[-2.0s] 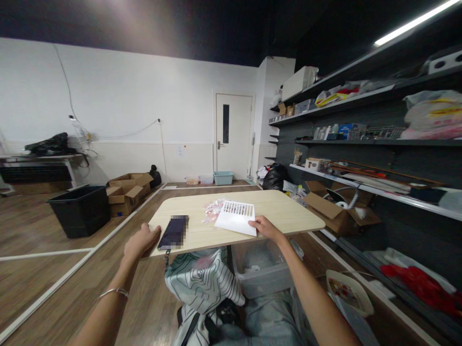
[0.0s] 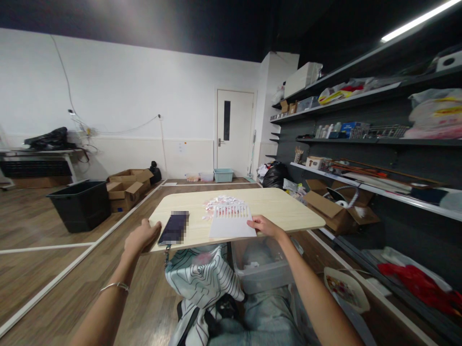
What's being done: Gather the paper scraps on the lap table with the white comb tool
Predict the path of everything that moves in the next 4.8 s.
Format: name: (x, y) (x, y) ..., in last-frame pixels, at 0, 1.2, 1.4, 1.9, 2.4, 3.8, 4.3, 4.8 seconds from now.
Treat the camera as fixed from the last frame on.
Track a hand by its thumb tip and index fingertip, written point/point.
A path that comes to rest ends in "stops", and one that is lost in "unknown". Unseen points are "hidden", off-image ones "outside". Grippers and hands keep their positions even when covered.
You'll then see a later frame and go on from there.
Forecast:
white slotted comb tool: (232, 223) (234, 219) (234, 219) (233, 223) (234, 218) (237, 215) (237, 215) (246, 200)
right hand: (246, 223)/(249, 230) (247, 219)/(251, 228) (247, 219)/(251, 227) (247, 223)/(252, 231) (248, 219)/(251, 227) (250, 216)/(251, 223) (251, 215)/(250, 220) (255, 205)/(252, 206)

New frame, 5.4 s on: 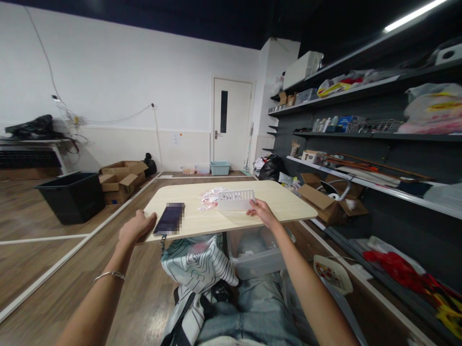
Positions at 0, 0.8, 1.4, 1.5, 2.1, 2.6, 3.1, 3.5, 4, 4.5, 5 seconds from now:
white slotted comb tool: (236, 201) (244, 193) (242, 195) (242, 195) (240, 197) (238, 199) (234, 201) stops
right hand: (247, 200)/(246, 202) (252, 197)/(253, 198) (251, 198)/(252, 198) (251, 198)/(252, 199) (250, 199)/(251, 200) (248, 201)/(249, 203) (244, 207)/(244, 208) (242, 212)/(243, 216) (243, 210)/(242, 213) (242, 214)/(243, 217) (243, 212)/(244, 217)

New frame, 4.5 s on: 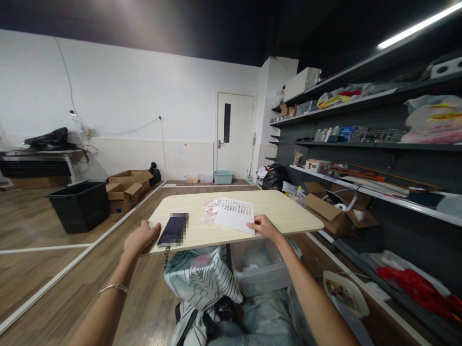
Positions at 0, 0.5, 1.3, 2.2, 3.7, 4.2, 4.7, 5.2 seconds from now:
white slotted comb tool: (235, 214) (235, 213) (236, 215) (234, 217) (232, 222) (232, 223) (232, 224) (233, 220)

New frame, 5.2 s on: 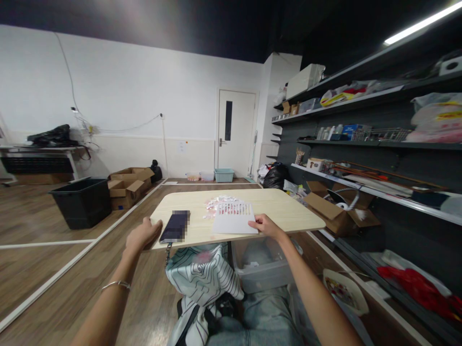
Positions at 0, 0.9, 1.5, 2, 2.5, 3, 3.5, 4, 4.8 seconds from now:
white slotted comb tool: (235, 218) (235, 222) (235, 222) (236, 221) (236, 221) (238, 207) (236, 211) (238, 211) (242, 208)
right hand: (247, 224)/(251, 229) (248, 226)/(251, 231) (248, 226)/(252, 231) (249, 225)/(251, 229) (248, 227)/(249, 230) (251, 214)/(246, 217) (247, 220)/(244, 221) (249, 216)/(249, 216) (250, 213)/(252, 214)

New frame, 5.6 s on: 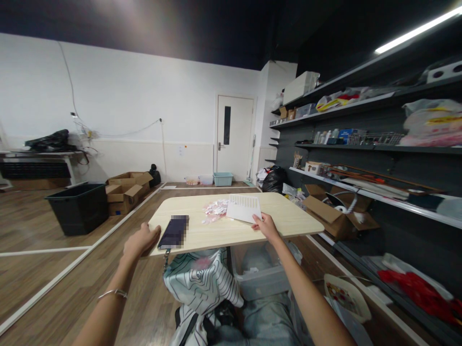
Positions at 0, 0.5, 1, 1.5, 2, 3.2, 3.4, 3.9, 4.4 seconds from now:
white slotted comb tool: (244, 210) (240, 212) (244, 212) (238, 215) (243, 213) (236, 218) stops
right hand: (250, 214)/(252, 217) (250, 218)/(251, 222) (251, 215)/(252, 219) (247, 219)/(250, 226) (251, 216)/(253, 223) (244, 224)/(250, 234) stops

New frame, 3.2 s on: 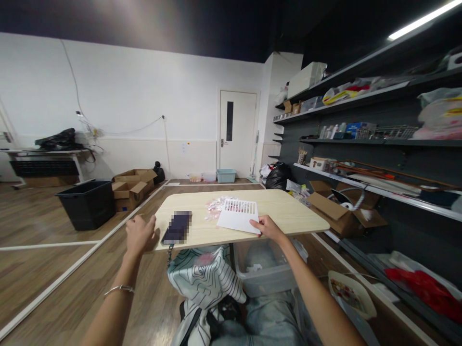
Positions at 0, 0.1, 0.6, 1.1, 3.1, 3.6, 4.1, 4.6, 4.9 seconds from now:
white slotted comb tool: (239, 215) (237, 216) (238, 215) (238, 217) (244, 236) (239, 225) (236, 222) (236, 217) (237, 218)
clear plastic bin: (265, 266) (265, 266) (265, 266) (267, 271) hidden hidden (288, 297) (279, 296) (283, 300)
right hand: (247, 221)/(253, 231) (247, 222)/(253, 231) (247, 221)/(253, 231) (247, 223)/(253, 233) (255, 233)/(259, 245) (249, 224)/(262, 236) (247, 225)/(259, 233) (248, 219)/(252, 227) (248, 220)/(253, 227)

